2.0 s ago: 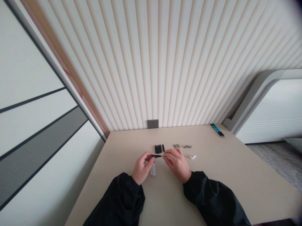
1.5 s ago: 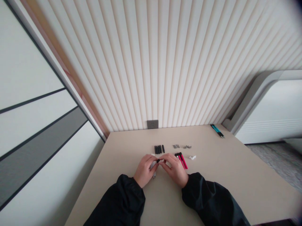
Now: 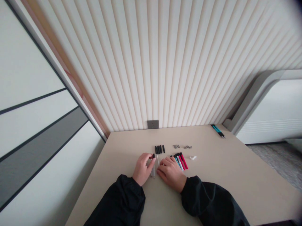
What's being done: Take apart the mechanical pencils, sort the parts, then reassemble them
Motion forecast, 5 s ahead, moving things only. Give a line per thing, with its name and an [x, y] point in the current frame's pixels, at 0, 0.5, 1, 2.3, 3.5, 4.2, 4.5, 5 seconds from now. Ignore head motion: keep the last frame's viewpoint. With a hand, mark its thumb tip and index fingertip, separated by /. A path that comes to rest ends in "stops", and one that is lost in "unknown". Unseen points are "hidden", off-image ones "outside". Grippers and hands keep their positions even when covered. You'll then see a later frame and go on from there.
black pen grip section: [152, 156] [154, 158] [157, 160] [159, 163] [155, 160] hidden hidden hidden
thin white refill tube: [158, 162] [161, 161] [168, 148] [163, 158] [159, 156] [154, 149] stops
red pen barrel with black cap: hidden hidden [173, 166] [173, 166] [173, 166] [171, 161] [171, 156] [166, 159]
left hand: [154, 159]/[154, 159] [155, 160]/[156, 159] [158, 163]/[159, 161] [160, 166]/[162, 164] [156, 162]/[157, 162] [153, 161]/[156, 151] [153, 161]/[159, 154] [154, 161]/[161, 155]
right hand: [158, 170]/[160, 172] [167, 162]/[162, 157] [169, 152]/[166, 150] [162, 161]/[161, 160] [171, 157]/[172, 160] [168, 159]/[165, 155] [170, 155]/[167, 151] [167, 161]/[161, 157]

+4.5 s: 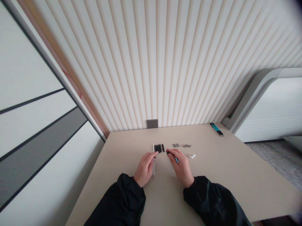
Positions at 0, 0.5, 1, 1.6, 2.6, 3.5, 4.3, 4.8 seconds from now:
red pen barrel with black cap: [171, 155] [165, 158] [158, 160] [162, 159] [161, 159] [159, 154] stops
small white plastic piece: hidden hidden hidden hidden [192, 156] [169, 152] [168, 154] [167, 154]
left hand: [153, 160]/[159, 153] [153, 161]/[160, 154] [158, 163]/[160, 158] [158, 163]/[159, 161] [157, 162]/[158, 161] [153, 158]/[155, 156] stops
right hand: [170, 154]/[166, 150] [166, 159]/[161, 156] [166, 163]/[158, 158] [169, 159]/[166, 154] [187, 152]/[184, 151] [170, 153]/[168, 151] [169, 154]/[168, 147] [169, 155]/[168, 149]

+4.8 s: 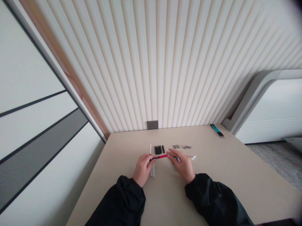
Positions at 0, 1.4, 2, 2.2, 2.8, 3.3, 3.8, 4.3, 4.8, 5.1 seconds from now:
black pen grip section: hidden hidden hidden hidden [167, 156] [176, 159] [176, 160] [174, 158] [172, 154] [172, 156]
thin white refill tube: [151, 149] [155, 152] [162, 160] [163, 161] [175, 149] [167, 152] [167, 154] hidden hidden hidden
red pen barrel with black cap: [160, 156] [161, 162] [168, 175] [167, 177] [162, 165] [155, 152] [156, 154] [159, 158] stops
left hand: [154, 160]/[156, 158] [157, 164]/[160, 162] [162, 172]/[165, 171] [161, 172]/[166, 172] [158, 166]/[161, 164] [147, 155]/[151, 153] [149, 156]/[152, 154] [154, 160]/[156, 158] stops
right hand: [169, 156]/[168, 150] [168, 164]/[164, 158] [164, 165]/[159, 164] [164, 165]/[159, 165] [172, 152]/[169, 154] [171, 156]/[167, 155] [171, 157]/[167, 155] [168, 160]/[168, 158] [171, 157]/[169, 148] [170, 158]/[169, 150]

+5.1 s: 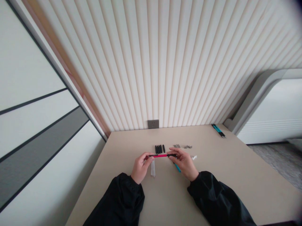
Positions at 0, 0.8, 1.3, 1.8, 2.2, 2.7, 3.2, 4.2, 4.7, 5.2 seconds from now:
right hand: [170, 157]/[169, 149] [172, 152]/[172, 162] [173, 153]/[172, 161] [171, 155]/[169, 161] [170, 155]/[169, 157] [170, 158]/[170, 163] [169, 159]/[168, 158] [187, 148]/[185, 145] [187, 148]/[185, 147] [176, 152]/[174, 149]

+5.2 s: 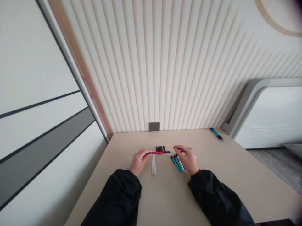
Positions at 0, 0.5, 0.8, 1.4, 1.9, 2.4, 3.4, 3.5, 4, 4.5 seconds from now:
small silver pen tip: [174, 148] [172, 151] [172, 152] [172, 153] [172, 153] [172, 153] hidden hidden [172, 154] [172, 154]
right hand: [176, 149]/[174, 148] [173, 152]/[171, 151] [173, 153]/[171, 151] [172, 152]/[170, 153] [173, 152]/[172, 157] [173, 153]/[172, 156] [173, 153]/[173, 161] [173, 153]/[173, 160] [173, 155]/[170, 156] [173, 155]/[170, 155]

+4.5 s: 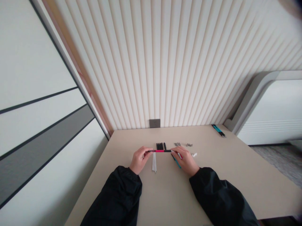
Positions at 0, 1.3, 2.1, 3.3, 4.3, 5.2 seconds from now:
black pen grip section: [168, 151] [158, 161] [158, 160] [205, 135] [218, 134] [219, 133]
red pen barrel with black cap: [157, 151] [154, 149] [153, 150] [200, 126] [213, 128] [214, 127]
small silver pen tip: [172, 151] [160, 165] [160, 162] hidden hidden hidden
left hand: [151, 153]/[153, 151] [155, 151]/[151, 142] [153, 152]/[149, 144] [154, 152]/[156, 151] stops
right hand: [173, 152]/[170, 153] [161, 166]/[163, 169] [159, 167]/[160, 168] [202, 137]/[202, 138] [220, 136]/[220, 139] [221, 134]/[221, 137]

